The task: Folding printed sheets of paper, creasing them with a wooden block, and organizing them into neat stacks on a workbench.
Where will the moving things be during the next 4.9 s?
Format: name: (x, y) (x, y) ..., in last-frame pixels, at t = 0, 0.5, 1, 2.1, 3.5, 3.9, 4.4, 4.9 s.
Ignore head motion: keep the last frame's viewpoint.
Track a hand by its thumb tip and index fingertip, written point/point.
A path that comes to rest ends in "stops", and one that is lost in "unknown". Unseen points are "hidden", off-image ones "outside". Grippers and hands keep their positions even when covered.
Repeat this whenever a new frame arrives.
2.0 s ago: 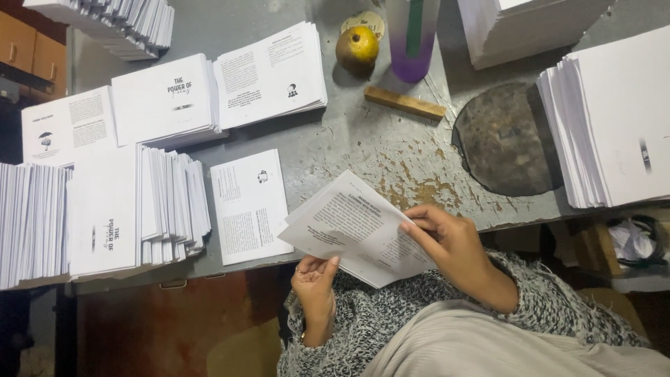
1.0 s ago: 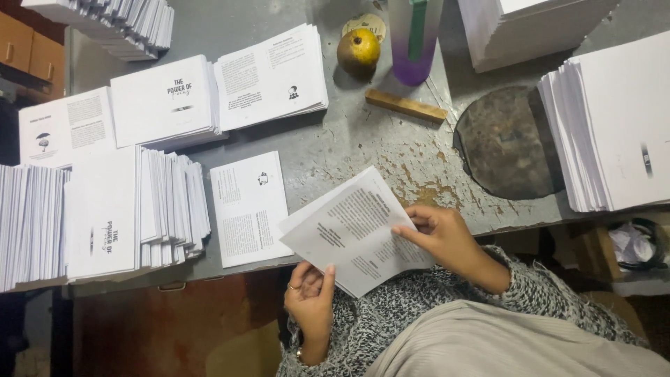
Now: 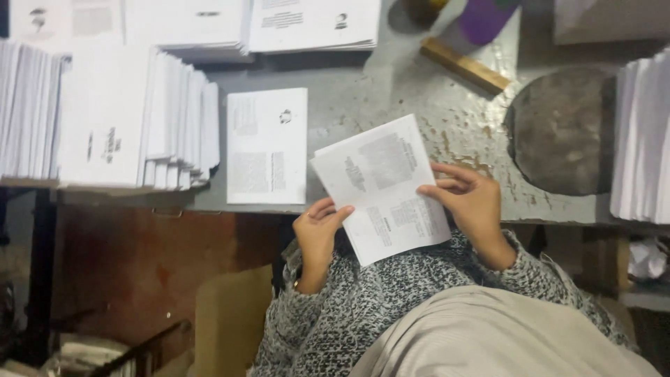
left hand: (354, 208)/(334, 199) (351, 213)/(334, 204) (352, 217)/(334, 208) (351, 214)/(346, 211) (357, 218)/(344, 223) (358, 221)/(346, 226) (356, 219)/(345, 219) (353, 219)/(341, 215)
right hand: (418, 190)/(434, 162) (424, 193)/(432, 173) (428, 191)/(432, 176) (435, 181)/(429, 170) (410, 203)/(416, 177) (413, 194)/(415, 178) (423, 195)/(424, 171) (428, 197)/(435, 190)

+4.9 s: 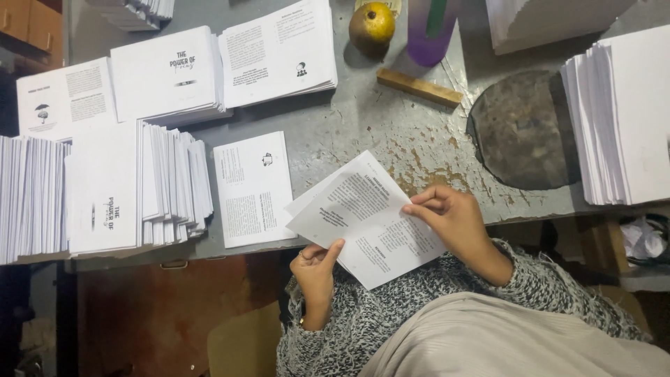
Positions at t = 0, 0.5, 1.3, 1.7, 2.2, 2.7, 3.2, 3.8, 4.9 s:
folded printed sheets with bold text block: (365, 220) (367, 222) (379, 193) (382, 192) (371, 178) (369, 169) stops
wooden block: (419, 88) (419, 88) (419, 88) (419, 88) (419, 88) (419, 88) (419, 88) (419, 88) (442, 180)
left hand: (343, 243)/(331, 241) (343, 243)/(337, 243) (342, 200)/(335, 198) (344, 203)/(336, 198) (330, 184)/(312, 178) (333, 177)/(324, 162) (392, 191)/(400, 172) (392, 193)/(401, 171) (391, 199)/(381, 160)
right hand: (404, 211)/(410, 204) (410, 206)/(409, 204) (417, 184)/(416, 180) (417, 180)/(418, 176) (405, 173)/(409, 166) (402, 161)/(407, 157) (407, 156)/(408, 154) (405, 165)/(407, 161) (449, 181)/(428, 180)

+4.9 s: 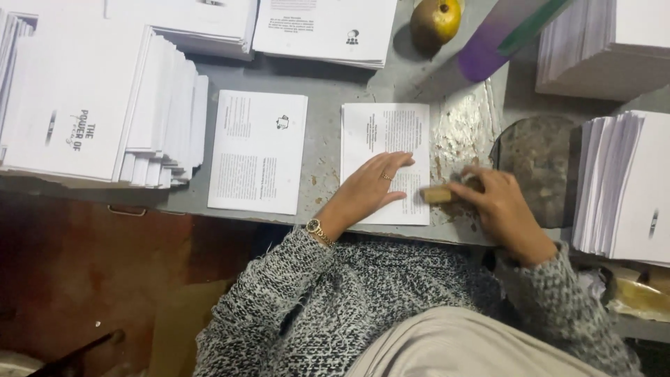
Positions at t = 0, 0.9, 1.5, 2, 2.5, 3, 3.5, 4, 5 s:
wooden block: (459, 192) (457, 114) (468, 120) stops
folded sheet with small cartoon illustration: (258, 152) (258, 152) (258, 152) (263, 149) (289, 166) (370, 181) (402, 163) (386, 169) (386, 169)
folded sheet with large dark illustration: hidden hidden hidden hidden (259, 148) (259, 148) (259, 148) (265, 150) (364, 171)
left hand: (406, 197)/(410, 156) (406, 196)/(411, 155) (405, 193)/(403, 158) (254, 183)/(207, 181) (297, 200)/(297, 192) (395, 237)/(409, 218) (267, 187)/(246, 179) (250, 191)/(216, 189) (345, 203)/(317, 173)
right hand: (467, 195)/(446, 189) (462, 113)/(452, 104) (399, 162)/(401, 132) (389, 166)/(399, 133) (402, 167)/(393, 151) (412, 207)/(420, 170) (434, 196)/(450, 157) (389, 216)/(399, 177) (409, 204)/(406, 179)

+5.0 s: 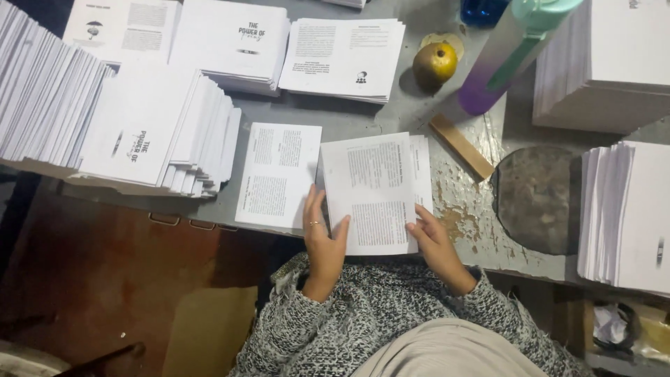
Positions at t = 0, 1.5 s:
folded sheet with large dark illustration: (370, 194) (419, 160)
folded sheet with text and umbrella illustration: (278, 176) (374, 197)
left hand: (347, 219)/(324, 191) (397, 251)/(409, 233)

